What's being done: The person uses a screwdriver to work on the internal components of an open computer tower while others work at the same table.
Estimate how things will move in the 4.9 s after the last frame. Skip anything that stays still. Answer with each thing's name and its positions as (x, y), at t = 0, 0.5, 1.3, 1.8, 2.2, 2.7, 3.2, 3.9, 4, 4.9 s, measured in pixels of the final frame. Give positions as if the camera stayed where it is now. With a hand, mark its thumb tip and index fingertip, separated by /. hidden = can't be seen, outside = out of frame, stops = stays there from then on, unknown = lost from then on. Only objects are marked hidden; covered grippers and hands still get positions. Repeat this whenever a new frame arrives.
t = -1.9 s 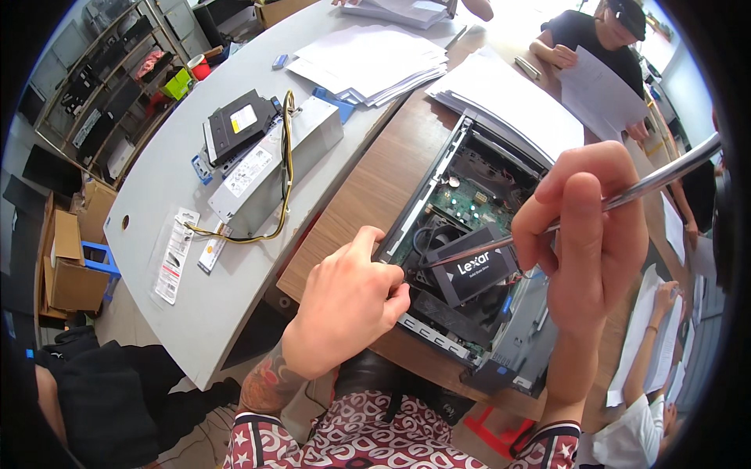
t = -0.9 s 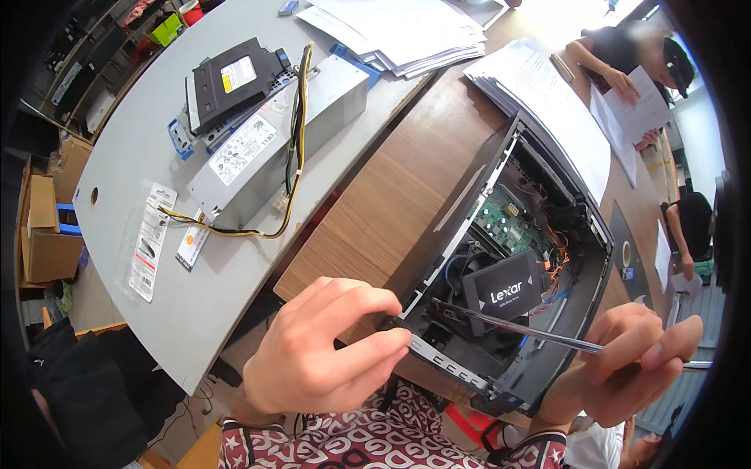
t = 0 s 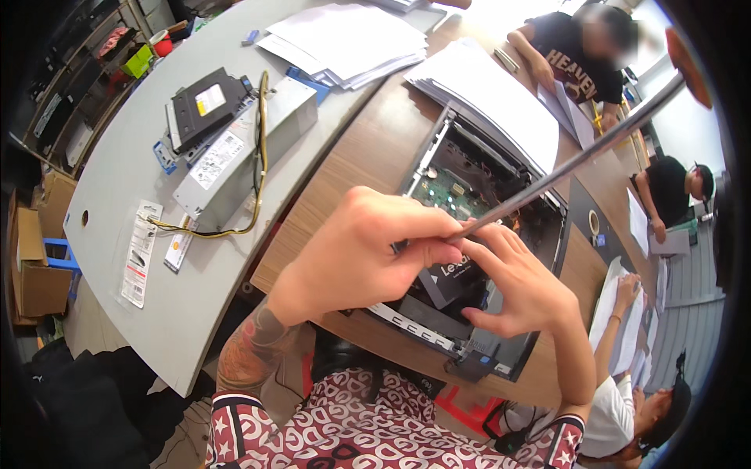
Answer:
long screwdriver with orange and black handle: (587, 155) (591, 180) (577, 201) (585, 222) (583, 218) (581, 217) (578, 222) (585, 211) (590, 222) (601, 250)
left hand: (445, 254)/(452, 237) (439, 256)/(446, 240) (472, 257)/(462, 248) (484, 279)/(481, 262) (460, 265)/(465, 249) (457, 265)/(463, 246) (449, 269)/(458, 246) (449, 262)/(459, 247) (452, 269)/(450, 251) (454, 285)/(471, 257)
right hand: (473, 314)/(460, 234) (477, 311)/(469, 305) (500, 311)/(489, 303) (508, 315)/(500, 309) (495, 300)/(492, 302) (487, 309)/(480, 305) (487, 316)/(480, 310) (482, 314)/(475, 307) (482, 314)/(475, 308) (487, 346)/(502, 296)

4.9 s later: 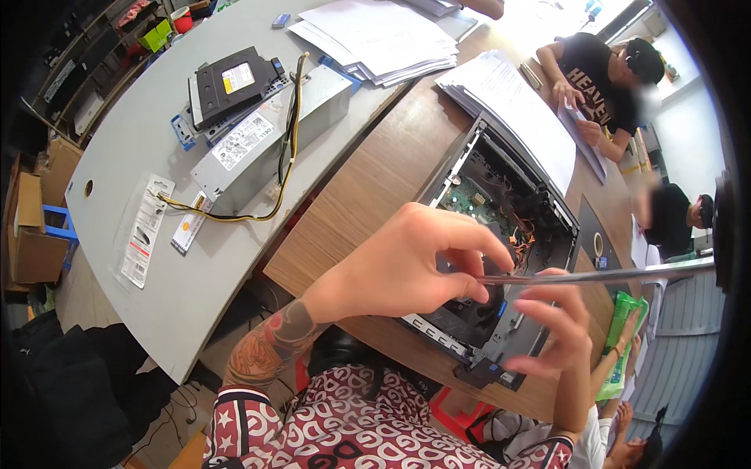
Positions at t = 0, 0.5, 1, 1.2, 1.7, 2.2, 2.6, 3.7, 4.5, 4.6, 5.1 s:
long screwdriver with orange and black handle: (616, 276) (642, 235) (683, 191) (682, 166) (646, 194) (645, 224) (635, 169) (517, 118) (520, 71) (512, 88) (528, 123)
left hand: (479, 295)/(498, 269) (473, 268)/(504, 241) (635, 214)/(624, 201) (641, 196)/(627, 183) (625, 225)/(610, 206) (610, 246)/(595, 219) (589, 216)/(588, 188) (563, 234)/(567, 215) (546, 154)/(549, 162) (536, 190)/(554, 179) (538, 202)/(562, 188)
right hand: (498, 355)/(517, 309) (578, 249)/(563, 222) (567, 238)/(558, 204) (556, 239)/(536, 222) (552, 256)/(550, 231) (518, 267)/(530, 239) (496, 253)/(508, 201) (474, 266)/(471, 243) (479, 223)/(459, 204) (474, 234)/(457, 213) (470, 252)/(463, 226)

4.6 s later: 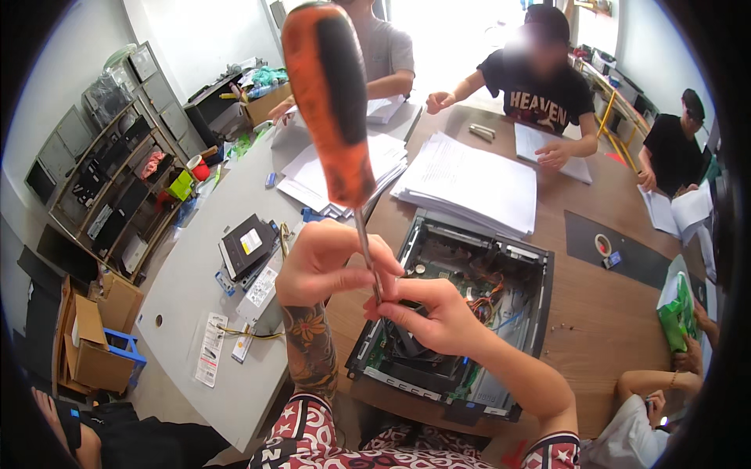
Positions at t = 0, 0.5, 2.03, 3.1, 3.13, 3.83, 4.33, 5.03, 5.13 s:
long screwdriver with orange and black handle: (359, 223) (378, 237) (391, 219) (385, 220) (385, 217) (374, 253) (380, 236) (432, 198) (447, 200)
left hand: (375, 282)/(392, 267) (386, 286)/(394, 272) (389, 272)/(414, 254) (386, 314)/(397, 273) (383, 309)/(401, 269) (381, 312)/(379, 282) (394, 306)/(385, 276) (412, 288)/(408, 269) (422, 284)/(421, 267)
right hand: (382, 313)/(369, 304) (377, 325)/(372, 311) (389, 313)/(383, 302) (383, 323)/(377, 313) (383, 323)/(376, 314) (378, 331)/(375, 316) (381, 327)/(380, 308) (385, 320)/(387, 301) (395, 312)/(392, 293)

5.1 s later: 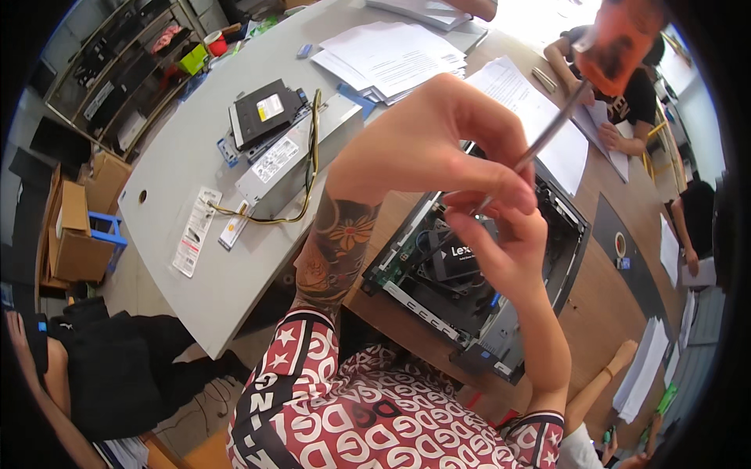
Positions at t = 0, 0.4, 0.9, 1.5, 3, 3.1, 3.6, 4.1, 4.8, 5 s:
long screwdriver with orange and black handle: (559, 120) (554, 110) (539, 114) (524, 101) (529, 101) (533, 104) (547, 117) (542, 118) (561, 84) (590, 74)
left hand: (507, 203)/(508, 182) (489, 192)/(493, 176) (488, 208)/(478, 178) (479, 190)/(493, 169) (475, 202)/(481, 191) (474, 209)/(487, 193) (478, 217)/(486, 199) (480, 215)/(492, 189) (502, 194)/(493, 173) (536, 177)/(547, 158)
right hand: (447, 226)/(452, 201) (460, 217)/(443, 204) (454, 224)/(442, 210) (451, 225)/(443, 209) (447, 232)/(445, 211) (444, 232)/(448, 217) (442, 237)/(448, 213) (433, 243)/(445, 219) (453, 223)/(454, 212) (499, 190)/(495, 167)

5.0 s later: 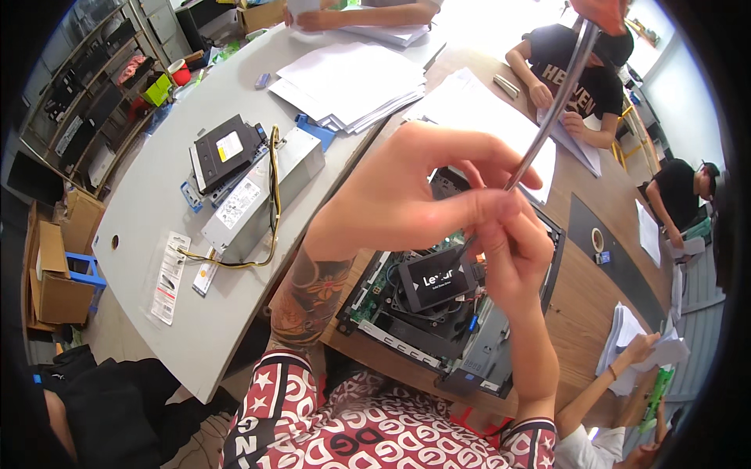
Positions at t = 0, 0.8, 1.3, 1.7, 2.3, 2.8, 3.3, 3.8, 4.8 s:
long screwdriver with orange and black handle: (563, 94) (577, 131) (566, 127) (568, 128) (556, 132) (499, 139) (485, 136) (456, 115) (470, 143)
left hand: (507, 212)/(518, 189) (482, 194)/(503, 185) (474, 199)/(491, 189) (476, 200)/(495, 188) (481, 208)/(485, 191) (476, 209)/(487, 198) (470, 196)/(483, 187) (477, 198)/(479, 184) (466, 206)/(473, 203)
right hand: (471, 222)/(465, 199) (459, 210)/(453, 190) (454, 213)/(451, 196) (455, 214)/(452, 203) (442, 224)/(444, 211) (431, 229)/(430, 217) (426, 227)/(423, 218) (421, 234)/(435, 212) (428, 223)/(432, 218)

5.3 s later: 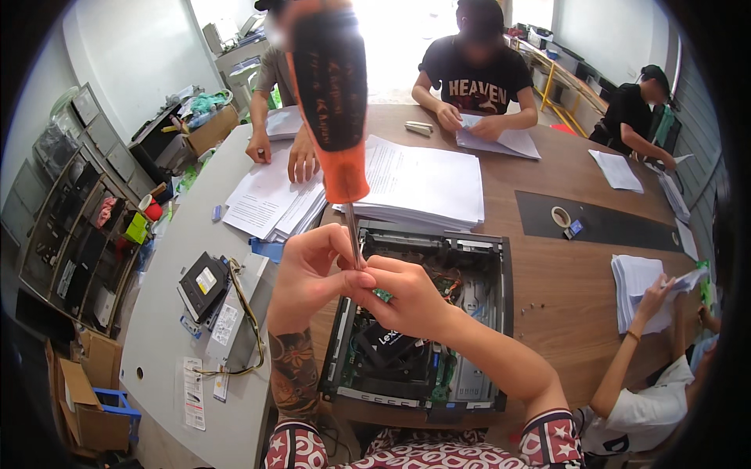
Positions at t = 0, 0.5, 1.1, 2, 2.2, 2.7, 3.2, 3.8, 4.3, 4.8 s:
long screwdriver with orange and black handle: (350, 216) (347, 203) (385, 208) (392, 206) (363, 222) (335, 215) (345, 205) (368, 177) (337, 192) (331, 186)
left hand: (373, 280)/(355, 266) (316, 242)/(294, 233) (221, 368)/(228, 323) (264, 343)/(261, 317) (269, 289)/(255, 278) (343, 267)/(349, 255) (359, 262)/(341, 236) (599, 431)/(593, 416) outside/(596, 451) outside/(599, 461)
right hand: (348, 296)/(356, 287) (351, 284)/(355, 286) (358, 289)/(352, 291) (372, 284)/(376, 277) (354, 291)/(355, 284) (354, 290)/(347, 279) (349, 288)/(351, 279) (356, 277)/(351, 272) (341, 286)/(341, 281) (342, 285)/(345, 280)

